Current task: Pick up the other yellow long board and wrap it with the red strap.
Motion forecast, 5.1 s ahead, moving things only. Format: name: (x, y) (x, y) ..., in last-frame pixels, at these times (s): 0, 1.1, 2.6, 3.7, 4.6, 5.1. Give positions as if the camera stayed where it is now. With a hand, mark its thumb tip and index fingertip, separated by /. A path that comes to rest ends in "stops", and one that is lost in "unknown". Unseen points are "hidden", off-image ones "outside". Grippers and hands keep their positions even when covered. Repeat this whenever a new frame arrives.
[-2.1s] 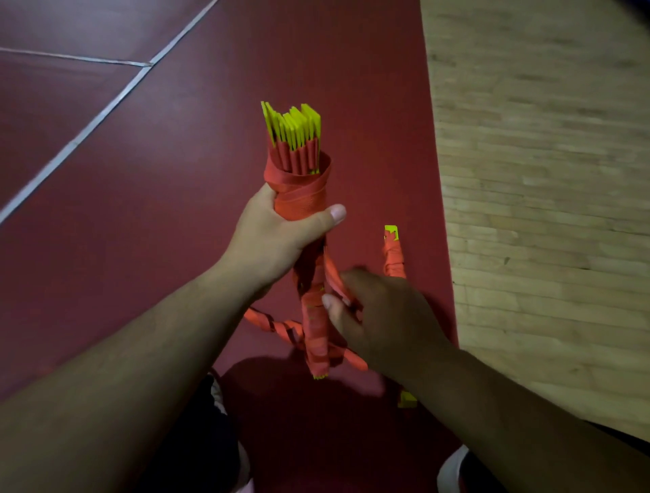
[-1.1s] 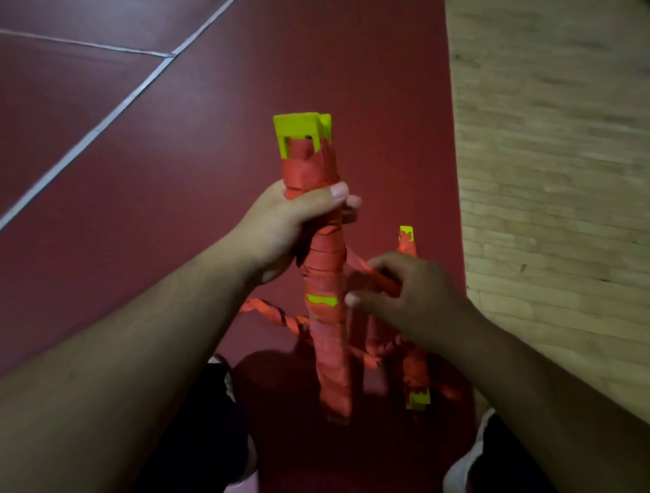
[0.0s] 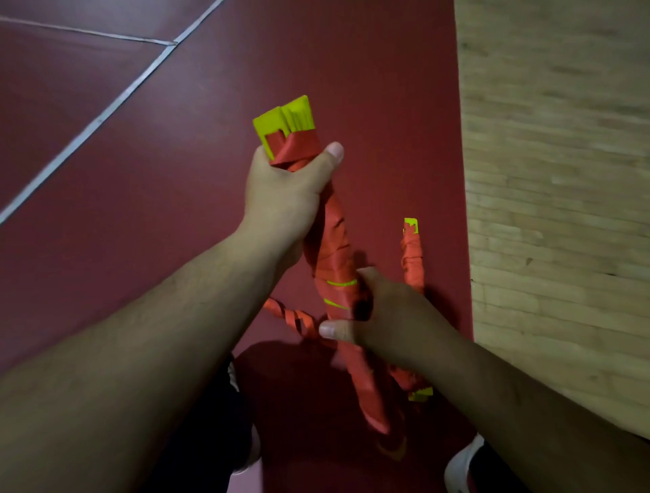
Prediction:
yellow slat bundle wrapped in red: (333, 259) (350, 256) (339, 247) (348, 251) (346, 254) (403, 214)
red strap: (364, 300) (370, 301) (373, 279) (371, 286) (374, 278) (433, 237)
left hand: (340, 148)/(308, 158) (393, 195)/(363, 188) (361, 185)/(349, 183) (388, 188)/(358, 190) (375, 171)/(358, 181) (363, 286)/(376, 239)
right hand: (321, 327)/(340, 282) (322, 318)/(350, 277) (340, 285)/(355, 264) (331, 291)/(353, 277) (328, 290)/(352, 274) (384, 229)/(401, 223)

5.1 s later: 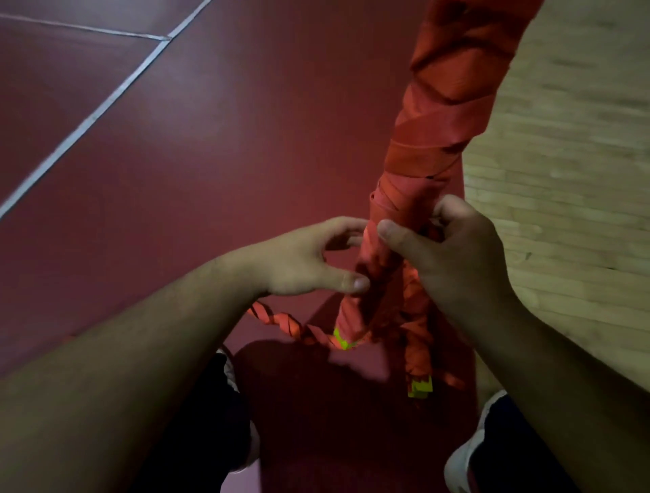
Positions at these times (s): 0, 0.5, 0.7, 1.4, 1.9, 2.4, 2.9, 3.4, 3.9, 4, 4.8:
yellow slat bundle wrapped in red: (401, 208) (383, 217) (380, 226) (327, 202) (307, 183) (309, 177) (307, 161) (315, 169) (328, 180) (326, 184) (354, 201)
red strap: (432, 232) (421, 246) (423, 247) (409, 230) (412, 229) (375, 250) (429, 207) (432, 173) (410, 230) (413, 237) (405, 238)
left hand: (360, 283)/(374, 234) (375, 276)/(377, 263) (385, 241)/(378, 241) (344, 202)/(348, 195) (334, 171)/(329, 172) (330, 145)/(330, 152) (334, 132)/(333, 136) (341, 149)/(338, 150) (355, 162)/(349, 162) (353, 167)/(348, 168) (381, 198)/(378, 210)
right hand: (381, 224)/(398, 218) (414, 200)/(417, 239) (411, 206)/(420, 247) (410, 265)/(414, 246) (437, 266)/(430, 261) (368, 283)/(386, 295) (472, 246)/(474, 245) (447, 191)/(441, 200) (423, 265)/(432, 267) (429, 272)/(437, 274) (418, 242)/(404, 242)

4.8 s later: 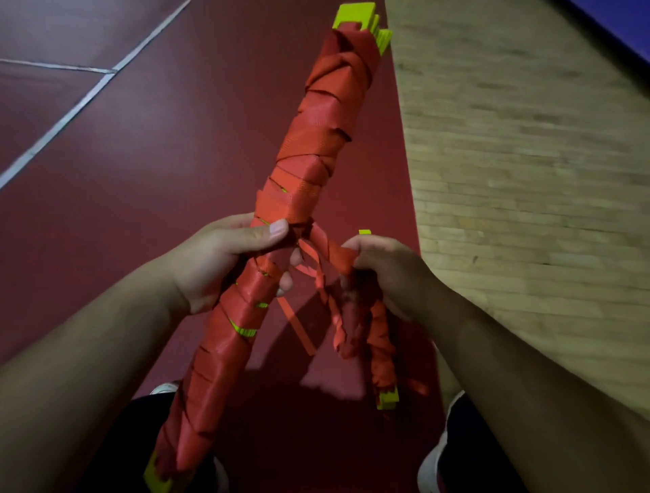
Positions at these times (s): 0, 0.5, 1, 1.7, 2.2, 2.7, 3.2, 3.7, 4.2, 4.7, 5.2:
yellow slat bundle wrapped in red: (276, 234) (267, 219) (267, 226) (235, 199) (262, 208) (260, 218) (249, 212) (249, 228) (256, 239) (265, 255) (269, 258)
red strap: (340, 259) (322, 244) (330, 241) (351, 297) (307, 260) (324, 236) (331, 223) (339, 235) (315, 244) (307, 261) (304, 279)
left hand: (293, 232)/(305, 238) (281, 205)/(309, 216) (284, 217)/(303, 232) (251, 162)/(276, 188) (277, 185)/(298, 203) (278, 207)/(289, 223) (267, 200)/(277, 202) (275, 205)/(277, 215) (270, 199)/(283, 212) (289, 220)/(297, 233) (302, 242)/(298, 247)
right hand: (354, 262)/(339, 263) (343, 239)/(350, 218) (338, 257)/(330, 265) (359, 349)/(357, 342) (340, 286)/(345, 261) (323, 245)/(320, 241) (342, 231)/(328, 251) (340, 249)/(351, 250) (325, 247)/(327, 282) (307, 266)/(314, 280) (289, 292)/(306, 289)

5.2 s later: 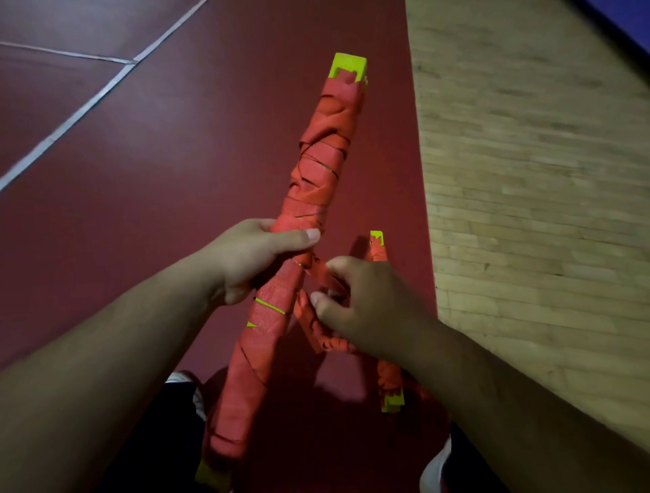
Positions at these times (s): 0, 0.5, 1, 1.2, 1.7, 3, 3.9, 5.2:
yellow slat bundle wrapped in red: (289, 254) (304, 242) (294, 238) (285, 223) (282, 220) (290, 236) (301, 254) (324, 250)
red strap: (325, 276) (325, 287) (318, 287) (319, 285) (324, 272) (318, 295) (330, 299) (356, 288)
left hand: (325, 240)/(318, 245) (302, 205)/(327, 218) (328, 222)/(310, 214) (301, 208)/(300, 198) (303, 203)/(297, 185) (305, 195)/(306, 190) (329, 223)/(318, 222) (350, 239)/(355, 250)
right hand: (310, 289)/(326, 287) (286, 301)/(305, 290) (313, 300)/(305, 291) (319, 297)/(308, 292) (322, 291)/(313, 279) (284, 309)/(289, 293) (283, 335)/(301, 309) (316, 297)/(322, 294)

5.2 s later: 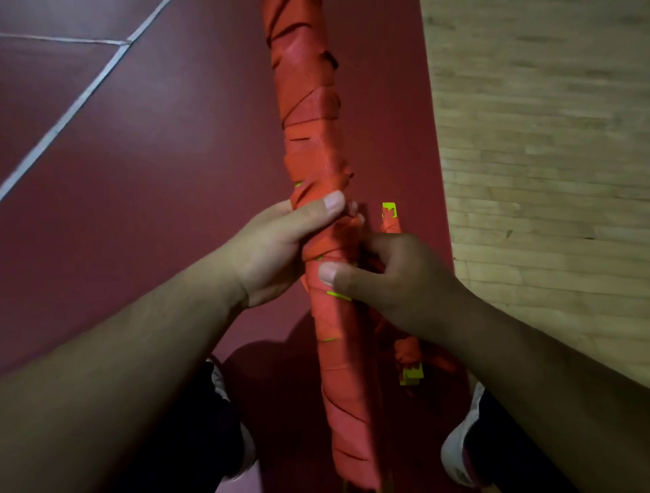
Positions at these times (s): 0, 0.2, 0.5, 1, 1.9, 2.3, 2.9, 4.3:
yellow slat bundle wrapped in red: (327, 219) (318, 227) (319, 218) (320, 214) (287, 211) (275, 185) hidden hidden
red strap: (366, 259) (355, 263) (357, 269) (349, 259) (352, 246) (344, 254) outside hidden
left hand: (356, 204)/(363, 217) (341, 194)/(336, 203) (345, 207)/(342, 206) (343, 207)/(351, 191) (318, 184)/(301, 171) (309, 169)/(283, 149) unknown
right hand: (320, 270)/(329, 267) (312, 282)/(329, 275) (319, 290)/(344, 283) (328, 275)/(332, 260) (370, 267)/(352, 245) (351, 286)/(355, 285) outside unknown

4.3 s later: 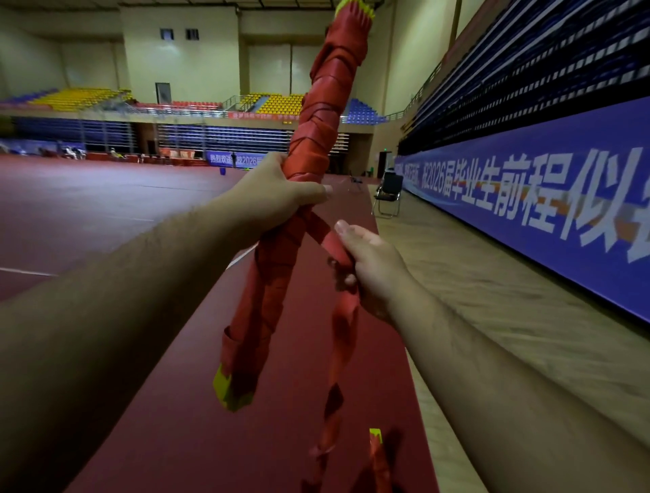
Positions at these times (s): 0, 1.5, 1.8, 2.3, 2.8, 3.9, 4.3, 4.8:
yellow slat bundle wrapped in red: (291, 203) (263, 180) (281, 209) (282, 241) (276, 269) (281, 314) (290, 397) (290, 408)
red strap: (342, 259) (352, 351) (338, 351) (330, 364) (362, 292) (346, 380) (341, 427) (338, 451)
left hand: (334, 191)/(306, 171) (300, 155)/(263, 131) (315, 199)/(285, 181) (315, 227)/(285, 210) (302, 254)/(277, 239) (293, 302)/(287, 294) (300, 374)/(302, 369) (308, 404)/(304, 391)
right hand: (334, 227)/(334, 244) (387, 453)/(405, 434) (371, 324)/(365, 320) (303, 368)/(315, 379) (381, 294)/(377, 288) (346, 390)/(365, 406) (339, 433)/(348, 448) (342, 463)/(350, 474)

